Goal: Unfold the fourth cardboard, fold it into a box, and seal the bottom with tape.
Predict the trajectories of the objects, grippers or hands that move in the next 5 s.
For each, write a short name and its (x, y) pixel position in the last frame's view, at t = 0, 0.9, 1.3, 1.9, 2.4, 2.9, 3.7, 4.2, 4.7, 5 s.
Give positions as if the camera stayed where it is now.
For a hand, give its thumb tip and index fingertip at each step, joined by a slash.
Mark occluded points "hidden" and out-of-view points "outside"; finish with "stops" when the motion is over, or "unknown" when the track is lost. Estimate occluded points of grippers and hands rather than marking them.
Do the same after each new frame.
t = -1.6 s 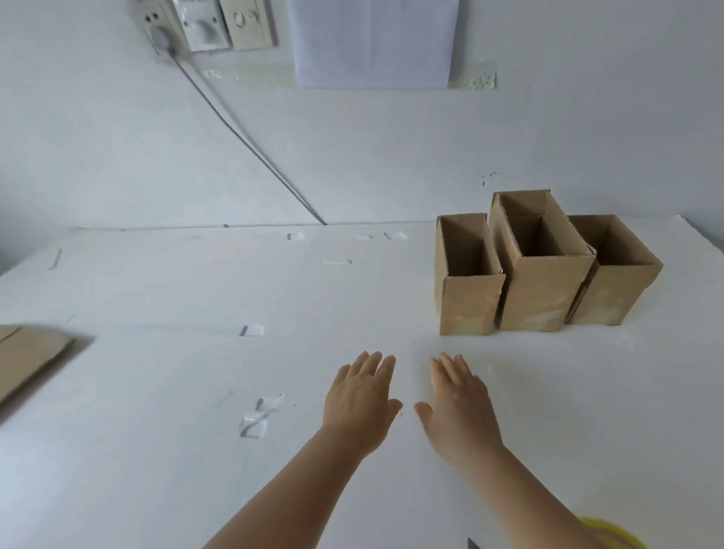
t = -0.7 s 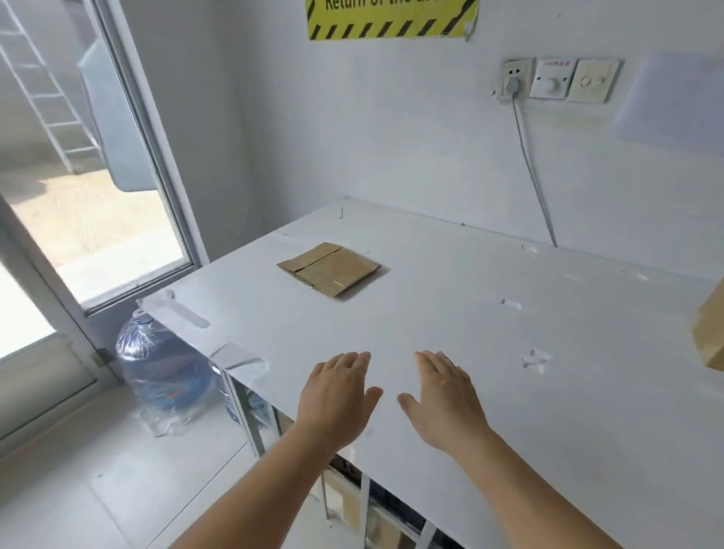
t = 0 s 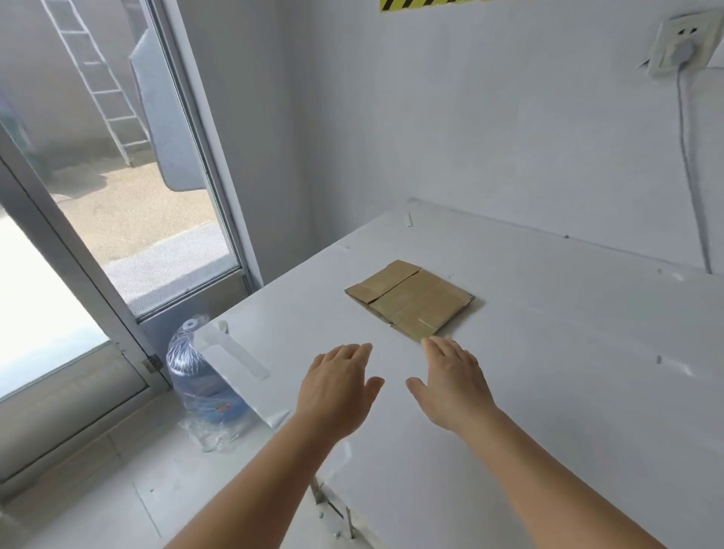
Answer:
brown cardboard box: (409, 299) (417, 308) (419, 313) (541, 367) outside outside outside outside outside outside
left hand: (382, 366)/(370, 327) (369, 297)/(372, 285) (369, 303)/(374, 285) (465, 360)/(475, 330) outside outside outside outside outside outside
right hand: (409, 368)/(424, 333) (408, 320)/(445, 308) (411, 328)/(441, 315) (542, 418)/(600, 403) outside unknown

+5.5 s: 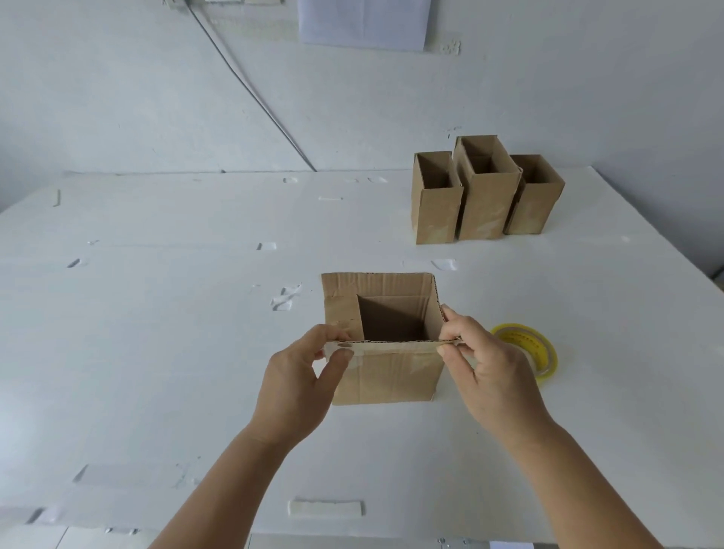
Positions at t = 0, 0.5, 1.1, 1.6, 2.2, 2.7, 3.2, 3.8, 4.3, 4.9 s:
brown cardboard box: (385, 341) (385, 340) (376, 339) (381, 336) (383, 343) (386, 343) (391, 340) (393, 343) (399, 345) (375, 353)
yellow tape roll: (524, 353) (524, 353) (524, 353) (524, 353) (524, 353) (524, 353) (524, 353) (518, 358) (474, 275) (402, 269)
left hand: (348, 344)/(354, 342) (358, 271)/(361, 258) (319, 289)/(329, 290) (351, 339)/(344, 315) (357, 332)/(356, 297) (375, 337)/(365, 290) (398, 345)/(402, 297) (396, 343)/(394, 310) (400, 346)/(402, 299) (365, 303)/(374, 296)
right hand: (442, 342)/(446, 343) (442, 339)/(445, 336) (434, 337)/(438, 331) (431, 333)/(437, 310) (430, 322)/(420, 294) (418, 341)/(427, 296) (422, 346)/(444, 295) (527, 384)/(501, 361) (482, 290)/(474, 268) (388, 299)/(389, 283)

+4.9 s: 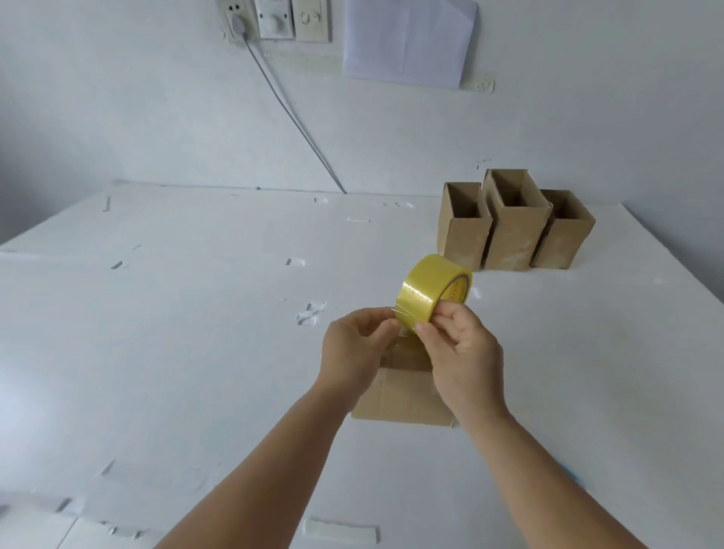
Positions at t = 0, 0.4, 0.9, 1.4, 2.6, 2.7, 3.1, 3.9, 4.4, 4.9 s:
brown cardboard box: (403, 379) (403, 379) (403, 379) (403, 379) (403, 379) (403, 379) (403, 379) (403, 379) (401, 377) (413, 368)
yellow tape roll: (433, 294) (425, 294) (418, 297) (415, 298) (410, 301) (414, 306) (417, 309) (407, 310) (408, 310) (488, 318)
left hand: (395, 325)/(404, 319) (391, 317)/(392, 325) (383, 308)/(366, 327) (373, 304)/(362, 313) (346, 320)/(344, 320) (343, 324)/(340, 322) (344, 336)/(341, 339) (336, 330)/(339, 341) (416, 375)/(399, 298) (412, 381)/(388, 298)
right hand: (419, 323)/(421, 307) (414, 323)/(418, 309) (423, 313)/(469, 291) (432, 319)/(441, 268) (438, 317)/(447, 273) (441, 310)/(446, 275) (443, 313)/(441, 278) (434, 314)/(436, 274) (417, 323)/(431, 286) (486, 314)/(489, 267)

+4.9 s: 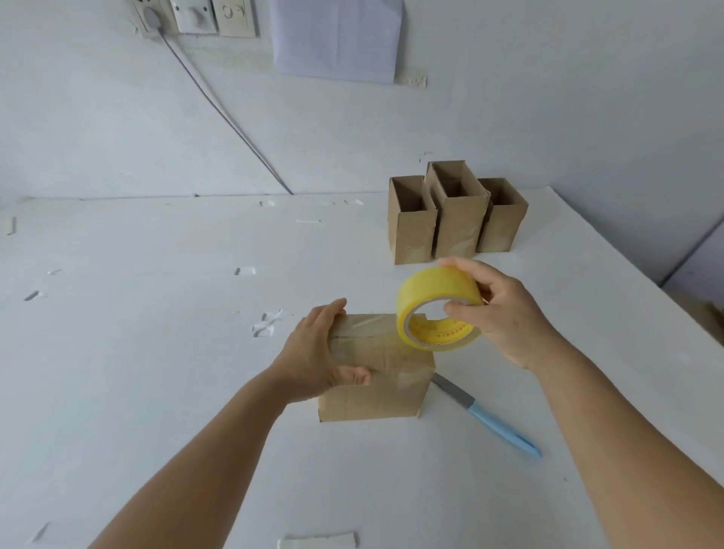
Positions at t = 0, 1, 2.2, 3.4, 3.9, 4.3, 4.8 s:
brown cardboard box: (374, 367) (378, 364) (372, 364) (391, 373) (383, 389) stops
yellow tape roll: (440, 309) (473, 339) (475, 366) (473, 356) (485, 329) (483, 333) (489, 331)
knife with light blue handle: (477, 409) (477, 409) (477, 409) (477, 409) (476, 405) (487, 408) (499, 387)
left hand: (375, 380)/(344, 299) (373, 381)/(345, 301) (449, 371)/(436, 303) (464, 347)/(468, 348) (456, 329)/(461, 328) (457, 332)/(461, 329) (461, 332)/(467, 329)
right hand: (439, 305)/(437, 259) (458, 326)/(445, 303) (447, 346)/(437, 338) (475, 336)/(474, 318) (467, 402)/(470, 378) (492, 403)/(492, 412) (508, 378)/(509, 392)

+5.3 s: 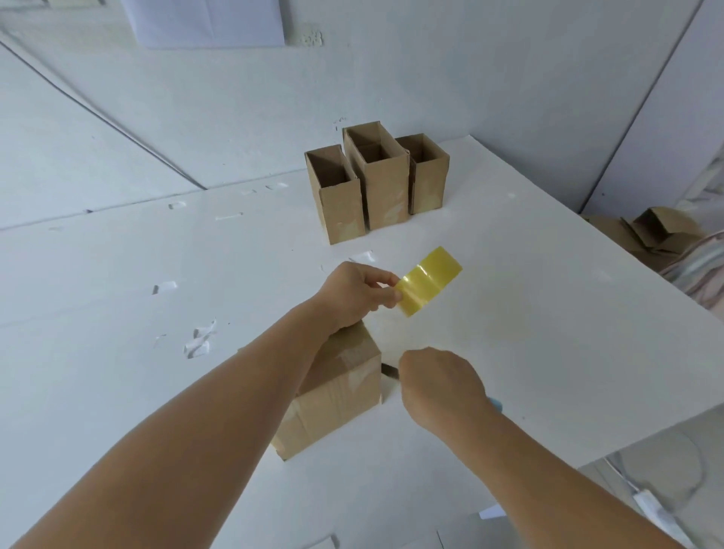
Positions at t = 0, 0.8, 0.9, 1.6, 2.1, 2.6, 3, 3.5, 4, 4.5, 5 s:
brown cardboard box: (328, 387) (330, 385) (330, 385) (314, 378) (312, 383) (332, 374) stops
yellow tape roll: (428, 281) (431, 291) (429, 288) (314, 256) (302, 253) (268, 245) (339, 260) (350, 250) (353, 259) (403, 293) (399, 296)
knife with light blue handle: (430, 385) (443, 376) stops
left hand: (398, 292)/(402, 288) (406, 305)/(410, 293) (405, 303)/(408, 292) (304, 283)/(307, 272) (298, 280)/(300, 275) (271, 283)/(278, 280) (307, 299)/(312, 295) (314, 292)/(311, 296) (296, 283)/(296, 295) (273, 301)/(275, 307) (273, 302)/(275, 306)
right hand: (419, 373)/(411, 368) (371, 319)/(371, 335) (369, 324)/(371, 341) (362, 331)/(370, 347) (358, 329)/(350, 303) (329, 263)/(322, 264) (351, 229)/(342, 217) (360, 225)/(353, 200) (370, 211)/(354, 215) (379, 266)/(379, 265) (375, 269)/(376, 270)

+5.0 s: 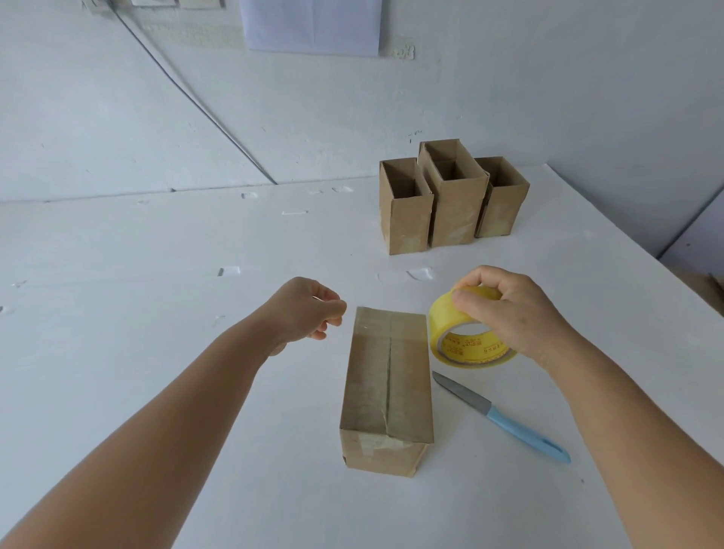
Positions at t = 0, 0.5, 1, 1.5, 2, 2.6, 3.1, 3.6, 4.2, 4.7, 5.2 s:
brown cardboard box: (387, 391) (387, 391) (387, 391) (379, 398) (377, 406) (374, 404) (374, 409) (376, 416) stops
yellow tape roll: (473, 327) (467, 334) (465, 340) (462, 343) (456, 357) (449, 347) (453, 325) (458, 320) (458, 325) (458, 319) (459, 301)
knife with light blue handle: (496, 414) (496, 414) (496, 414) (496, 414) (496, 414) (496, 414) (496, 414) (488, 412) (476, 389) (479, 381) (483, 424)
left hand: (339, 307)/(341, 312) (333, 309)/(338, 312) (340, 334)/(337, 342) (410, 329)/(400, 276) (421, 346)/(403, 299) (433, 339)/(442, 335) (429, 337)/(439, 335) (429, 338)/(440, 331) (429, 335)/(440, 325) (432, 331)/(441, 320) (431, 324)/(437, 310)
right hand: (451, 294)/(451, 296) (450, 303)/(451, 306) (453, 307)/(452, 312) (450, 310)/(449, 315) (436, 330)/(434, 331) (445, 306)/(444, 316) (449, 331)/(481, 287) (495, 412)/(483, 406) (475, 367)/(493, 386) (472, 358)/(483, 362) (463, 400)/(469, 411)

